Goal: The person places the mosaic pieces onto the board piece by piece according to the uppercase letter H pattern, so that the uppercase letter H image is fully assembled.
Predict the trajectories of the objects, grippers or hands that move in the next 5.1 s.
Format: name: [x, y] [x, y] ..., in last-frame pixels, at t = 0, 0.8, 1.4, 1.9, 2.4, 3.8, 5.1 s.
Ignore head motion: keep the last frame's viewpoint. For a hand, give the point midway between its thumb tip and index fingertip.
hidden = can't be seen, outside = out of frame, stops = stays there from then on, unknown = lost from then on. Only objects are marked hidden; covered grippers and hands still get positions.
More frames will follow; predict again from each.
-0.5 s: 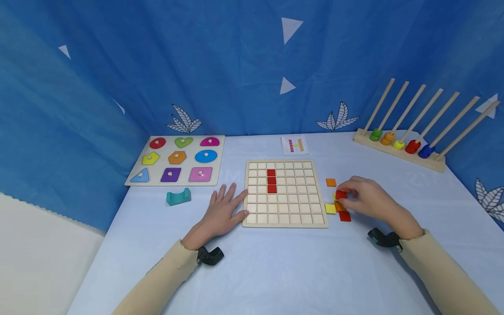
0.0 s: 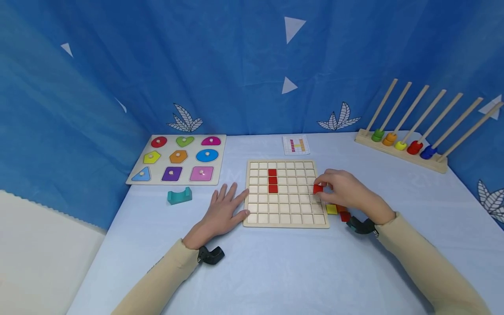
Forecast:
red square tile: [318, 189] [281, 189] [275, 193] [274, 195] stops
right hand: [317, 193] [281, 193] [273, 198] [272, 199] [273, 200] [273, 200] [340, 209]

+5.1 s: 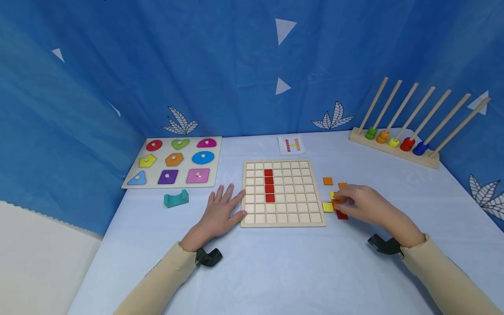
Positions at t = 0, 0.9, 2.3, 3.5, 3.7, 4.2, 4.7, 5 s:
red square tile: [342, 215] [341, 214] [341, 212] [332, 206] [320, 203] [292, 198] [276, 201] [272, 203]
right hand: [335, 207] [341, 219] [340, 218] [330, 211] [318, 207] [290, 202] [275, 204] [271, 206]

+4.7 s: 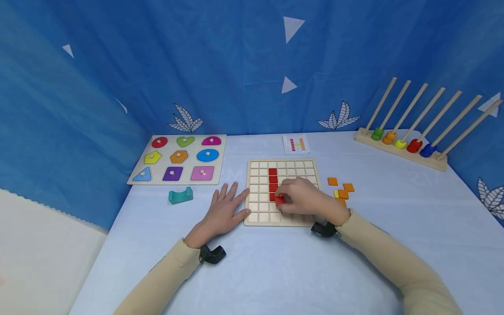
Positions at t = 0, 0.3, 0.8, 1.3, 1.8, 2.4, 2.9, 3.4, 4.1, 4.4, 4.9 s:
right hand: [279, 204] [275, 206] [274, 209] [274, 209] [274, 208] [272, 208] [273, 208] [273, 208] [275, 205] [296, 197] [330, 195]

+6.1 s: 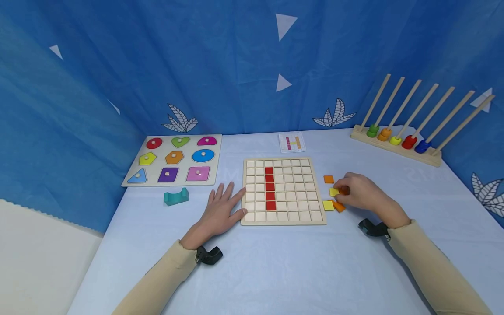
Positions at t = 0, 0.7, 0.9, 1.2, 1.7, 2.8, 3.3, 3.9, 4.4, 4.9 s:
yellow square tile: [334, 192] [333, 191] [333, 190] [333, 190] [333, 190] [309, 185] [290, 182] [281, 183] stops
right hand: [336, 196] [336, 195] [336, 194] [335, 193] [334, 194] [310, 188] [291, 185] [282, 186] stops

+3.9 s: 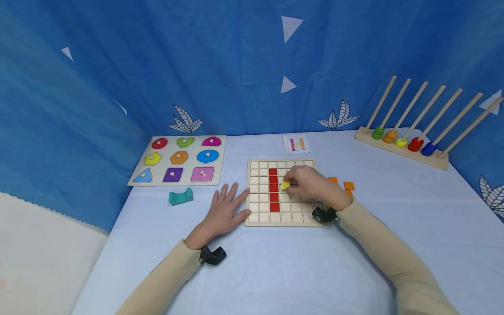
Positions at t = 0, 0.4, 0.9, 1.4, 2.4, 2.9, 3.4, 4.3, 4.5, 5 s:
right hand: [286, 187] [285, 189] [285, 189] [284, 189] [284, 190] [284, 190] [284, 190] [313, 189] [319, 193] [330, 205]

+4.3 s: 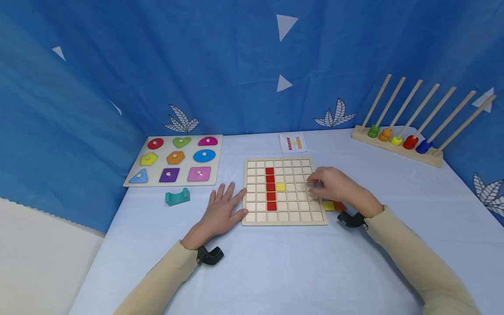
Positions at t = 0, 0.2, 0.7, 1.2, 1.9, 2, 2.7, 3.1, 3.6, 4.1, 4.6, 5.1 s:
yellow square tile: [329, 206] [329, 206] [329, 206] [329, 206] [329, 204] [329, 204] [328, 198] [320, 191] [305, 184] [295, 182] [290, 182] [290, 185]
right hand: [310, 188] [315, 191] [327, 204] [329, 209] [330, 209] [330, 209] [329, 203] [321, 196] [305, 187] [294, 184] [290, 185] [290, 187]

